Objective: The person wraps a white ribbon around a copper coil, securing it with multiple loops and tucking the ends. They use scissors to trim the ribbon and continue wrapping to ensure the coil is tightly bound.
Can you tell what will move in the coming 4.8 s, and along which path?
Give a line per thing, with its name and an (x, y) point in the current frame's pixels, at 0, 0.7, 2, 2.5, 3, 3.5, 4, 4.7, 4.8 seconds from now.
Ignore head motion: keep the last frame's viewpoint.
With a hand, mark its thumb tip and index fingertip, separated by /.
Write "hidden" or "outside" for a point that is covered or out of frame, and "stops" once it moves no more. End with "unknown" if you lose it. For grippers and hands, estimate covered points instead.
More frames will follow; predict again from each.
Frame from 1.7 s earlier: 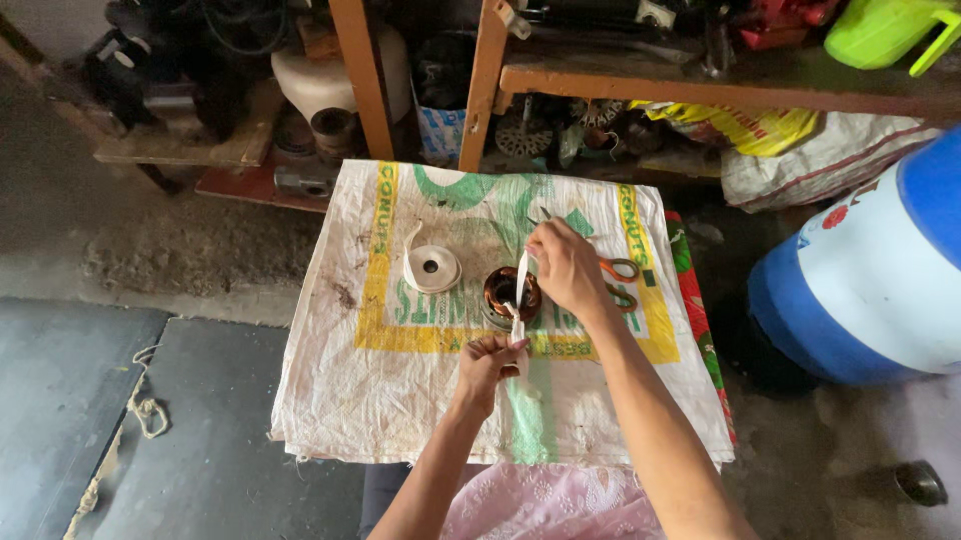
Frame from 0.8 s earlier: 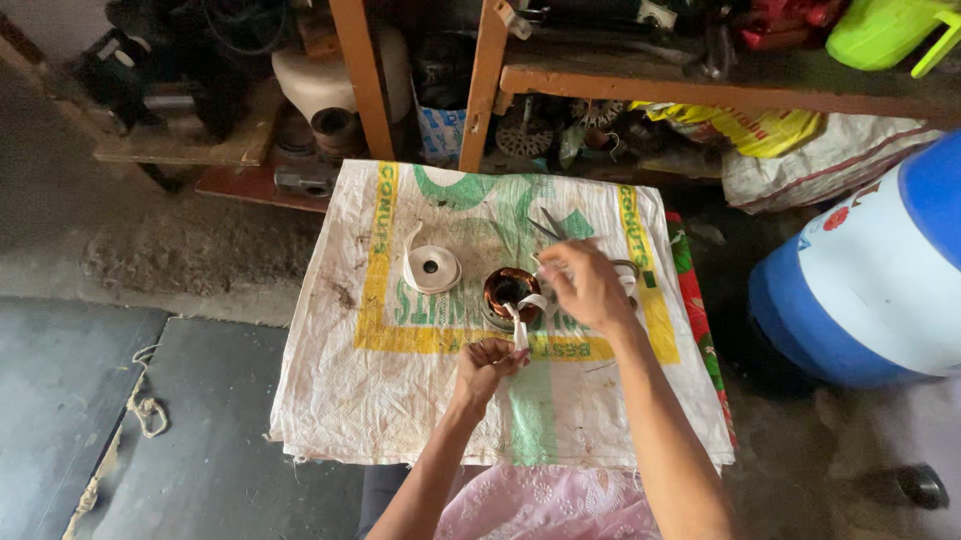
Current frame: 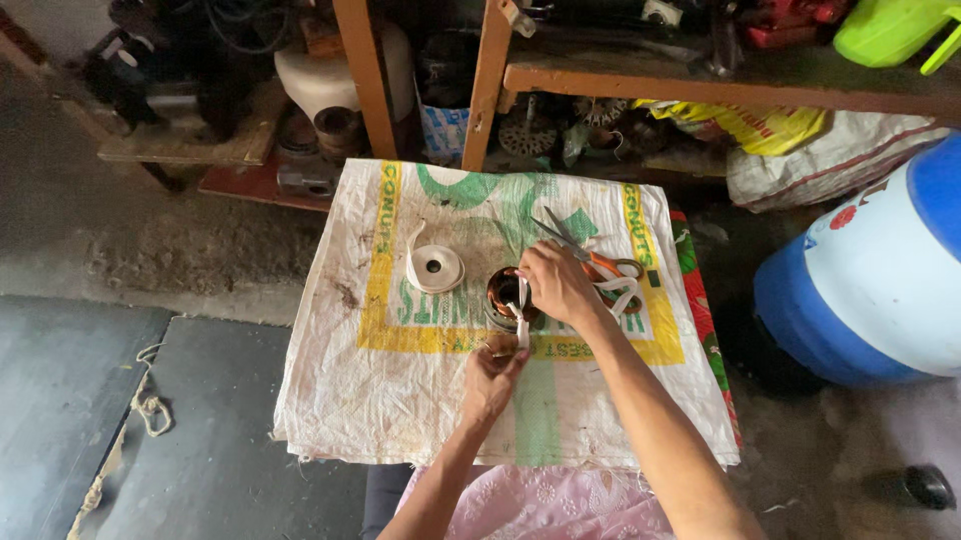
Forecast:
white ribbon strip: (522, 303) (531, 274) (546, 274) (532, 270) stops
left hand: (525, 351)/(524, 343) (514, 351)/(513, 332) (518, 280)/(516, 279) (524, 268)/(521, 267) (534, 321)/(515, 293) (530, 324)/(520, 309) (531, 323)/(519, 302) (532, 323)/(520, 310) (530, 321)/(520, 310)
right hand: (523, 272)/(532, 273) (540, 225)/(540, 229) (521, 298)/(525, 297) (524, 305)/(522, 302) (524, 291)/(520, 282) (521, 280)/(530, 285) (521, 281)/(531, 280) (517, 270)/(521, 274) (520, 273)/(524, 283)

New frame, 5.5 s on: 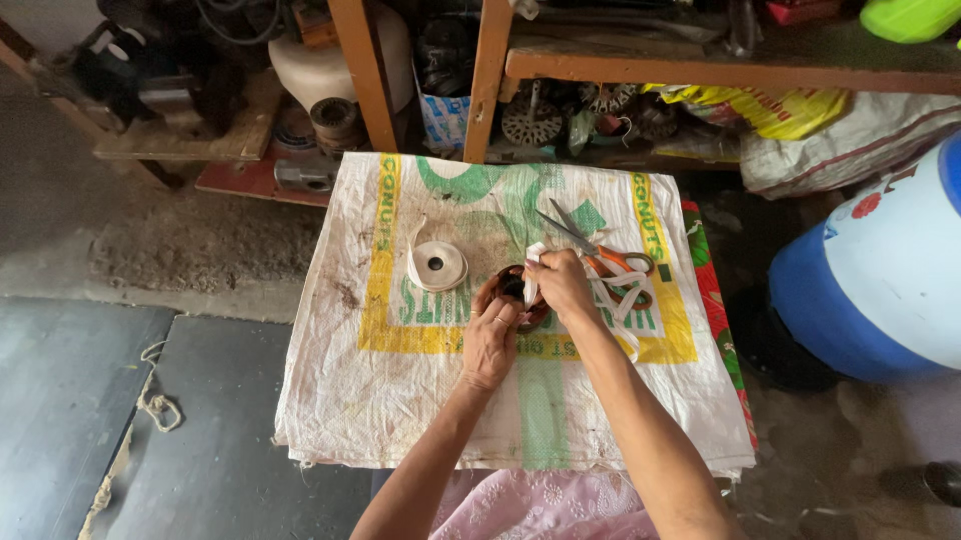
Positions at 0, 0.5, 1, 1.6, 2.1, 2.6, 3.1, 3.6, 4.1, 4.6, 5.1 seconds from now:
white ribbon strip: (533, 267) (534, 267) (544, 285) (556, 302) (547, 329) (547, 346) (551, 351) (552, 356) (553, 407) (569, 388) (569, 388)
left hand: (523, 314)/(525, 306) (518, 314)/(522, 308) (514, 319)/(526, 303) (506, 322)/(530, 307) (502, 317)/(528, 304) (530, 322)/(528, 310) (535, 328)/(530, 310) (532, 321)/(531, 310) stops
right hand: (527, 263)/(529, 274) (525, 264)/(525, 272) (539, 290)/(539, 298) (542, 310)/(540, 312) (536, 341)/(533, 334) (542, 354)/(536, 345) (546, 357)/(539, 348) (547, 380)/(539, 372) (570, 416)/(568, 417) (618, 364)/(620, 357) (603, 321)/(607, 322)

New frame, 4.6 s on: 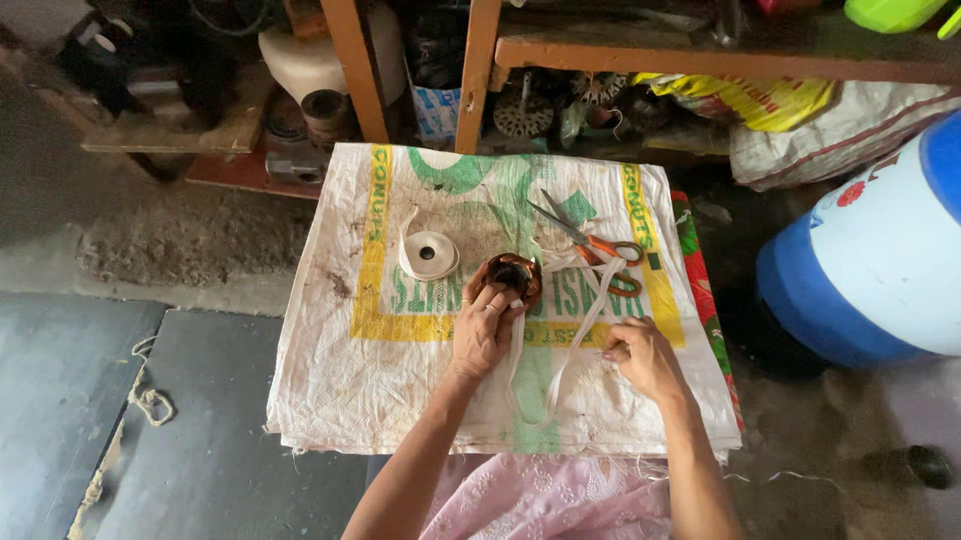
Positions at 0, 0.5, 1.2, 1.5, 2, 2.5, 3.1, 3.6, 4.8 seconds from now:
white ribbon strip: (557, 382) (557, 382) (554, 391) (552, 394) (552, 395) (549, 399) (548, 401) (554, 395) (562, 367)
right hand: (608, 355)/(610, 348) (592, 312)/(596, 312) (534, 324)/(538, 323) (531, 325)/(535, 323) (528, 323)/(533, 324) (532, 327)/(531, 317) (536, 325)/(535, 318) (541, 315)/(537, 288) (516, 284)/(505, 273)

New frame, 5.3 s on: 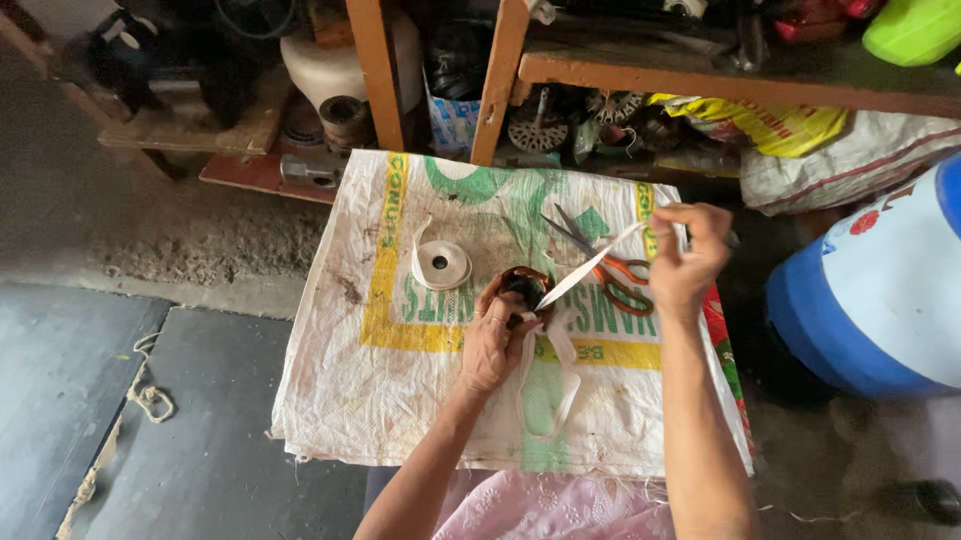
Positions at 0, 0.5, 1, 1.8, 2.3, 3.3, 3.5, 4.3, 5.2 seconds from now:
white ribbon strip: (577, 276) (550, 328) (548, 333) (553, 301) (549, 342) (548, 310) (552, 313) (546, 338) (546, 321)
right hand: (657, 222)/(663, 222) (584, 292)/(587, 277) (555, 287)/(561, 287) (575, 280)/(580, 266) (540, 303)/(540, 296) (555, 322)/(563, 329) (534, 345)/(547, 343) (550, 338)/(545, 336) (564, 331)/(567, 329)

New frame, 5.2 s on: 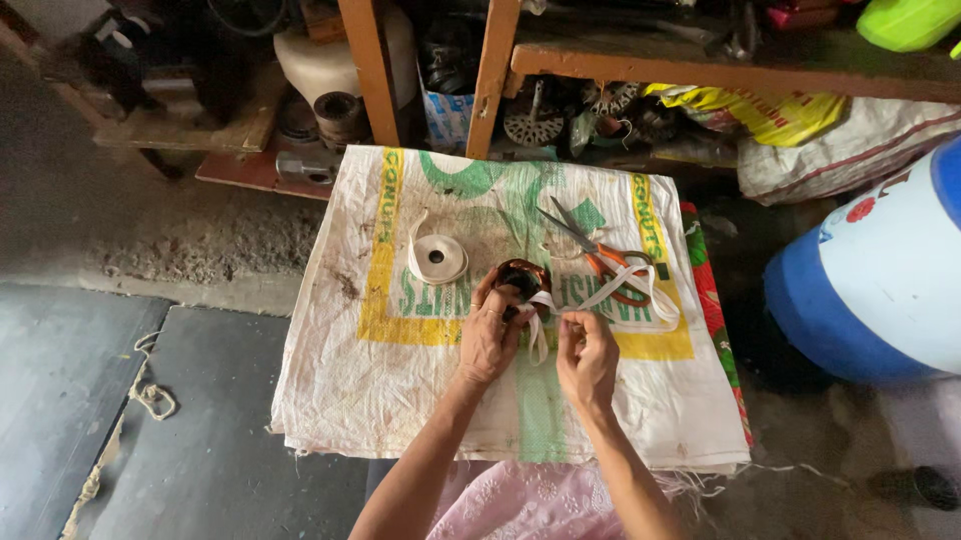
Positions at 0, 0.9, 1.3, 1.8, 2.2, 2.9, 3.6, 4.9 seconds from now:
white ribbon strip: (542, 315) (535, 313) (534, 323) (534, 323) (528, 310) (544, 288) (535, 298) (529, 303)
right hand: (560, 325)/(563, 323) (548, 302)/(550, 292) (533, 299)/(529, 292) (529, 291)/(526, 287) (522, 278)/(524, 273) (535, 321)/(544, 317) (536, 291)/(520, 276) (514, 273)/(516, 266)

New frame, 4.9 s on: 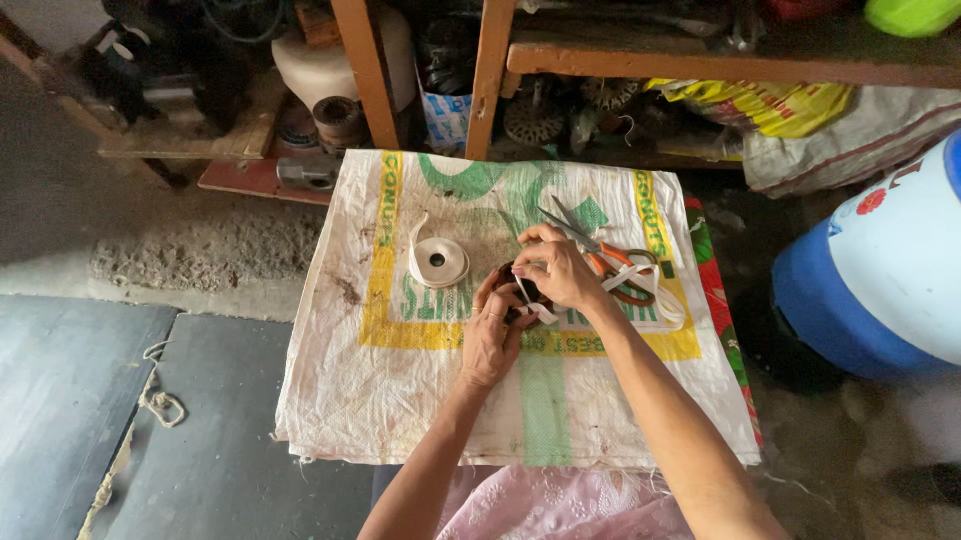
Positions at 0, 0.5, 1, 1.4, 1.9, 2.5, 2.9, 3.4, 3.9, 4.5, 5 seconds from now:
white ribbon strip: (532, 303) (523, 288) (524, 280) (519, 289) (528, 285) (527, 272) stops
left hand: (532, 313)/(520, 300) (532, 315)/(520, 304) (527, 311)/(520, 294) (523, 308)/(522, 290) (527, 310)/(532, 280) (530, 297)/(529, 285) (523, 266)/(513, 269) (518, 260)/(505, 268) (519, 257)/(507, 265) (523, 265)/(522, 264) (515, 259)/(514, 259)
right hand: (516, 273)/(518, 265) (515, 261)/(516, 256) (521, 246)/(518, 241) (509, 268)/(504, 259) (523, 261)/(519, 251) (527, 259)/(519, 259) (571, 245)/(570, 235) (546, 310)/(555, 308) (538, 316)/(558, 306) (551, 300)/(551, 283) (527, 303)/(525, 288)

